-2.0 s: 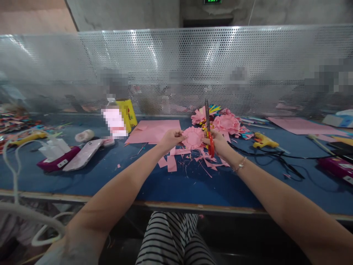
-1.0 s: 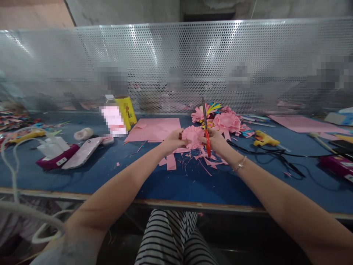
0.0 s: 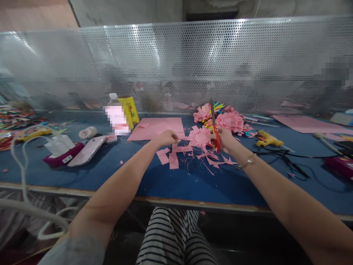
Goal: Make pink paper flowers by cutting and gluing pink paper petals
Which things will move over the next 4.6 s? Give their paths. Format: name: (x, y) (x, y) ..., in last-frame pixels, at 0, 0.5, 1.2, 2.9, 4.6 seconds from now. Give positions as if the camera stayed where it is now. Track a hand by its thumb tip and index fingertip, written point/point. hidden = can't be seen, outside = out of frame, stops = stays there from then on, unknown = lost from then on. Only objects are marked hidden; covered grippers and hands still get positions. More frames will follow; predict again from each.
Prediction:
red and yellow scissors: (215, 126) (231, 120) (201, 140) (236, 120) hidden
pink paper flower: (200, 137) (213, 119) (198, 160) stops
pink paper sheet with round cutout: (210, 143) (210, 143) (210, 143) (207, 134) (181, 158)
left hand: (178, 143)/(178, 142) (174, 140)/(171, 136) (181, 135)/(181, 133) (177, 120)/(187, 131) (190, 145)/(177, 143)
right hand: (206, 135)/(212, 132) (220, 125)/(225, 124) (203, 145)/(206, 143) (215, 127)/(225, 129) unknown

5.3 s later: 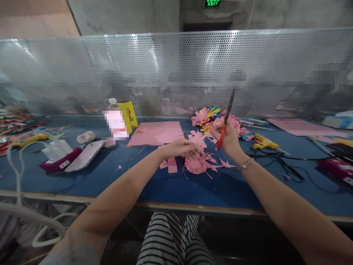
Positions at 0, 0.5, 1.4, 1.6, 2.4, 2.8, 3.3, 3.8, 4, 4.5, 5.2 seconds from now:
red and yellow scissors: (224, 124) (221, 127) (214, 132) (212, 133) (208, 132) (208, 139) (206, 145) stops
pink paper sheet with round cutout: (190, 146) (180, 129) (180, 119) (172, 116) (168, 119) (162, 117) (169, 116) (175, 121) (173, 127) (159, 119) (165, 131)
left hand: (198, 145)/(200, 152) (185, 131)/(189, 129) (182, 127)/(181, 128) (180, 127)/(179, 127) (166, 124)/(168, 127) (161, 121)/(162, 122) (168, 122)/(169, 124) (168, 127)/(170, 125) (165, 127)/(172, 129) (158, 124)/(173, 131) (175, 131)/(175, 131)
right hand: (211, 130)/(218, 128) (203, 136)/(210, 133) (200, 140)/(206, 137) (199, 142)/(204, 138) (203, 139)/(210, 139) (204, 146)/(209, 145) (202, 150)/(207, 150) (202, 149)/(210, 150) stops

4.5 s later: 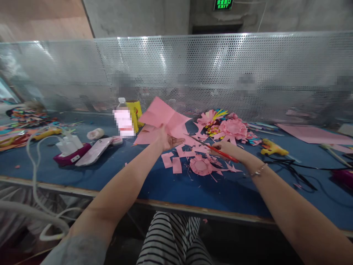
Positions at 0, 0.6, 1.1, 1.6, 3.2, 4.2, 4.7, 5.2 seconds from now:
red and yellow scissors: (211, 148) (211, 146) (214, 144) (213, 144) (210, 144) (214, 144) (215, 141) (216, 138)
pink paper sheet with round cutout: (165, 119) (171, 131) (176, 132) (177, 132) (173, 133) (176, 134) (180, 131) (176, 130)
left hand: (164, 124)/(178, 131) (181, 132)/(181, 132) (185, 129)/(185, 133) stops
right hand: (207, 153)/(215, 155) (208, 152)/(215, 153) (209, 150)/(214, 151) (209, 150)/(214, 151) (208, 149)/(214, 152) (210, 148)/(212, 153) (211, 143)/(211, 150) (211, 139)/(216, 147)

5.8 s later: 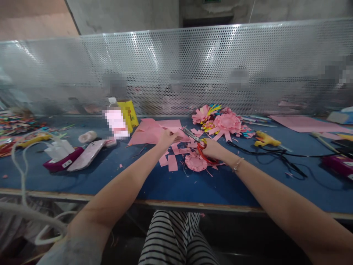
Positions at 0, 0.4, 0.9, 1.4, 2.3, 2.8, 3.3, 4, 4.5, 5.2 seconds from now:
red and yellow scissors: (200, 143) (200, 143) (204, 140) (209, 134) (214, 127) (207, 136) (204, 138) stops
pink paper sheet with round cutout: (160, 130) (162, 131) (162, 132) (162, 132) (163, 133) (164, 127) (166, 127) stops
left hand: (180, 133)/(180, 134) (177, 133)/(175, 134) (176, 131)/(173, 132) (180, 137)/(178, 136) (180, 136)/(179, 136) (176, 127)/(174, 129) (177, 125)/(175, 128) (180, 126)/(179, 129) (179, 127)/(178, 129) (176, 125)/(174, 128)
right hand: (204, 151)/(203, 147) (205, 151)/(202, 147) (209, 148)/(207, 144) (210, 143)/(211, 141) (215, 137)/(216, 134) (204, 142)/(210, 140) (201, 145)/(205, 141) (200, 146)/(206, 144) (200, 146)/(208, 146) (200, 145)/(208, 146)

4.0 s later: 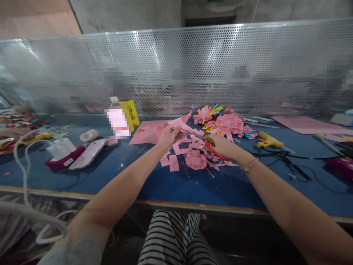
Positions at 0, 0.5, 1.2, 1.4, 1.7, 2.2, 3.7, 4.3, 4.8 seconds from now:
left hand: (181, 126)/(180, 129) (181, 127)/(179, 129) (177, 125)/(176, 128) (177, 125)/(174, 127) (178, 125)/(175, 127) (180, 126)/(177, 129) (182, 127)/(180, 129) (181, 126)/(180, 129) (171, 120)/(172, 119)

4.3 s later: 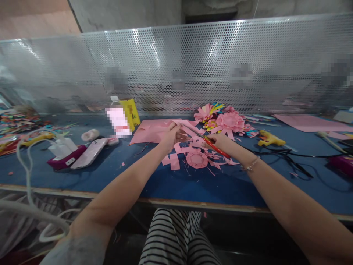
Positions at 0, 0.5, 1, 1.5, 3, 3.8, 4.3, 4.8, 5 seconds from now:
pink paper sheet with round cutout: (170, 127) (171, 123) (161, 109) (165, 112) (162, 110) (163, 109) (166, 111) stops
left hand: (181, 124)/(180, 128) (171, 119)/(173, 118) (172, 118)/(170, 114) (174, 118)/(173, 116) (174, 117)/(173, 117) (178, 120)/(178, 120) stops

